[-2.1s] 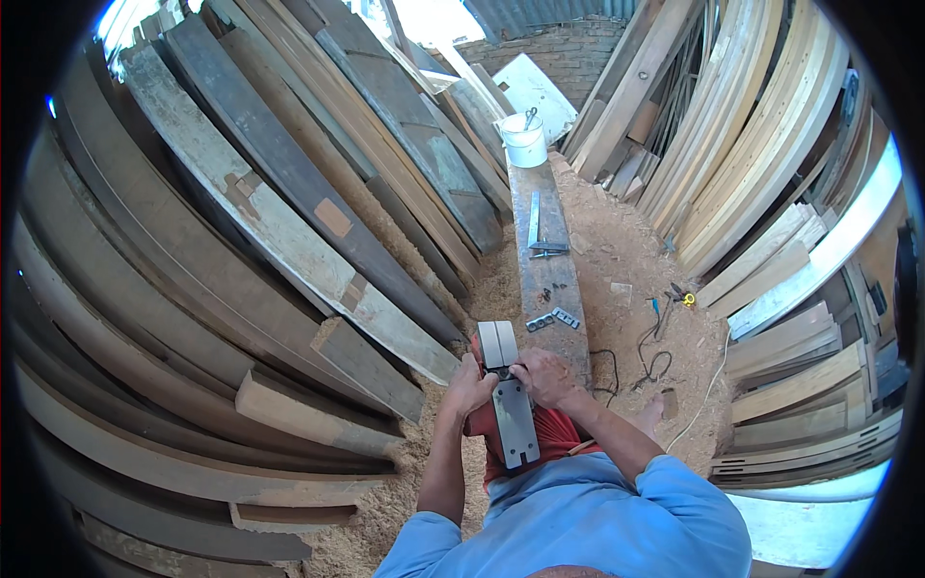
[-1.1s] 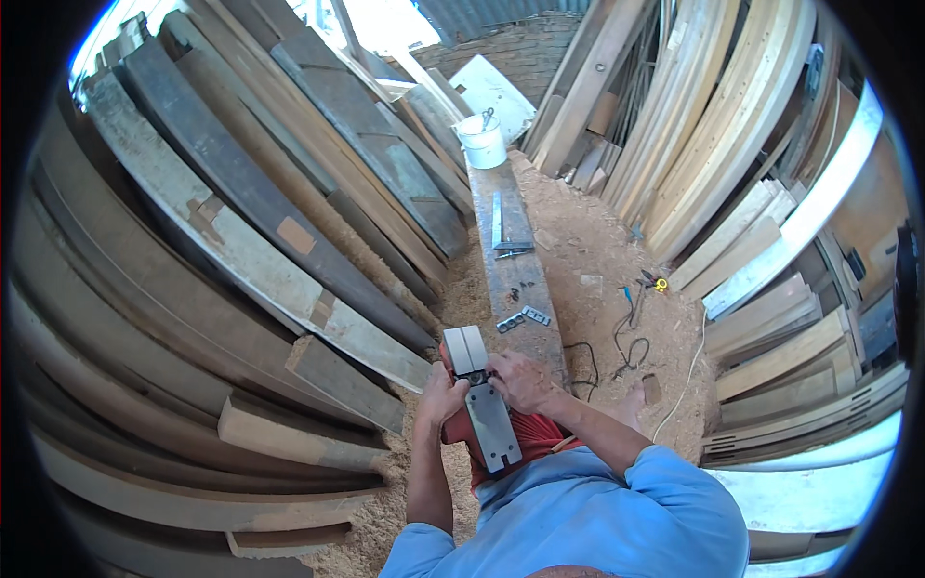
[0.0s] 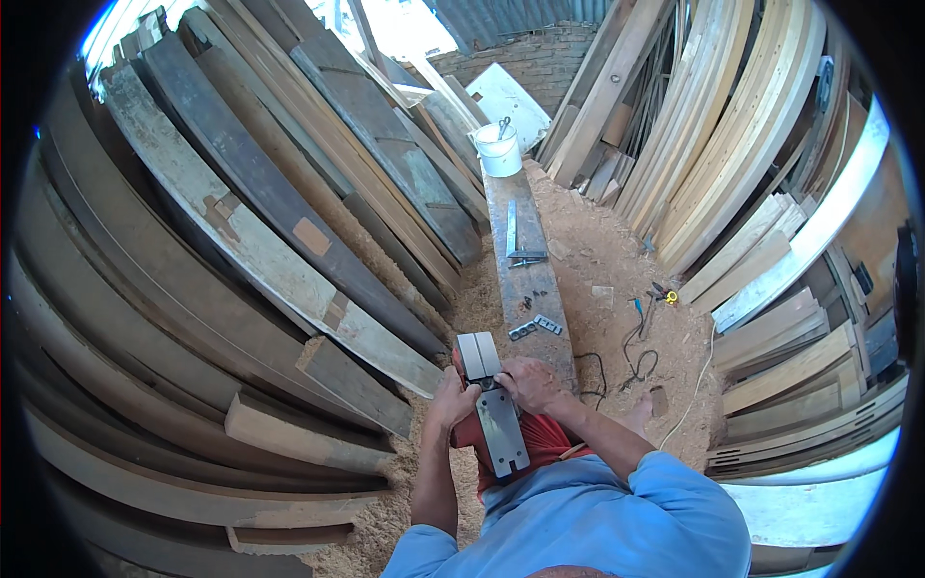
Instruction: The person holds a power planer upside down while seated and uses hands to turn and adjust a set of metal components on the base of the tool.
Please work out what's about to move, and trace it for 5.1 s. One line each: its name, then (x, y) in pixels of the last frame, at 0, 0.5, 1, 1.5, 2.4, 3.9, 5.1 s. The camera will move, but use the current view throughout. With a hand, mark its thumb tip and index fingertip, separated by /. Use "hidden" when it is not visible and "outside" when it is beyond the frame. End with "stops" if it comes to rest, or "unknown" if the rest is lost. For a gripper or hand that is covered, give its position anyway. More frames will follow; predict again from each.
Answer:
right hand: (499, 381)/(504, 375) (499, 381)/(504, 378) (499, 382)/(501, 376) (498, 383)/(501, 376) (500, 382)/(502, 375) (500, 382)/(502, 375) (542, 307)/(535, 294)

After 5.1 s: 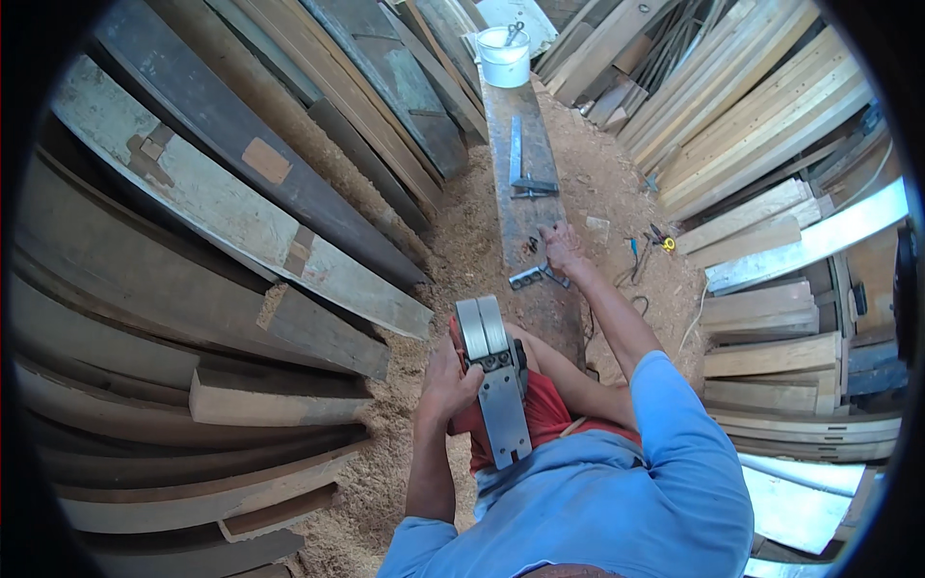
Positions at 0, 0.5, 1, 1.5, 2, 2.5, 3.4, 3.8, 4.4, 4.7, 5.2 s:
small dark bolt: hidden (546, 239) (567, 250) (596, 322) (574, 353) (542, 372) (502, 369) (504, 360) stops
left hand: (475, 369)/(458, 340) (477, 366)/(457, 346) (472, 359)/(455, 339) (476, 351)/(457, 334) (480, 345)/(453, 330) stops
right hand: (548, 248)/(539, 230) (548, 246)/(545, 243) (561, 254)/(561, 250) (576, 317)/(577, 318) (563, 337)/(560, 328) (534, 355)/(528, 348) (502, 352)/(502, 344) (497, 348)/(504, 339) (494, 352)/(501, 342) (495, 353)/(500, 343) (501, 350)/(504, 338)

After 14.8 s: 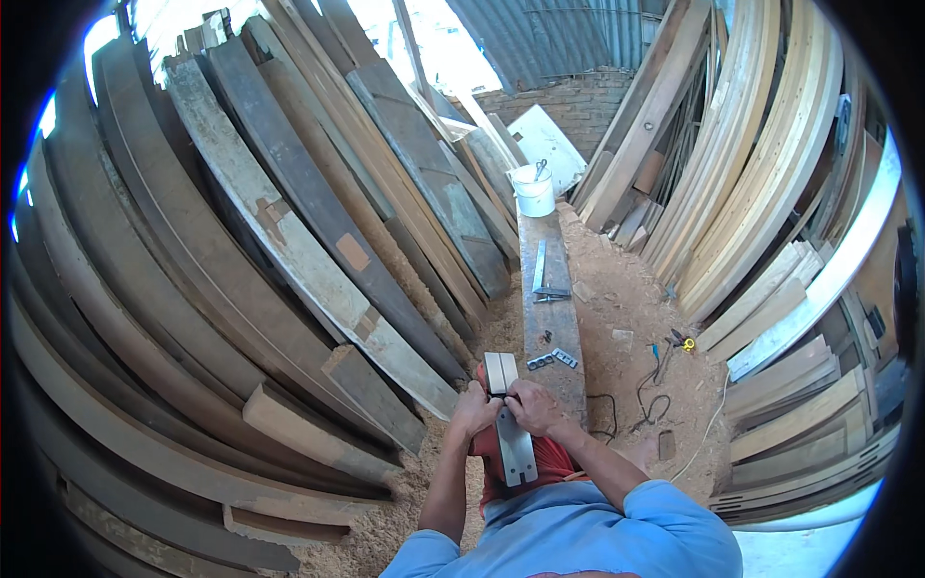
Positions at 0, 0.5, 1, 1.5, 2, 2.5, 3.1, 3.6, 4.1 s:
left hand: (499, 399)/(478, 393) (500, 397)/(483, 388) (497, 398)/(480, 387) (481, 378)/(476, 373) (481, 376)/(477, 371) (483, 376)/(476, 371) (482, 375)/(473, 371) (486, 376)/(479, 371) (492, 376)/(479, 370)
right hand: (508, 397)/(512, 396) (553, 399)/(547, 391) (529, 395)/(529, 393) (508, 401)/(504, 394) (505, 400)/(505, 394) (499, 398)/(509, 394) stops

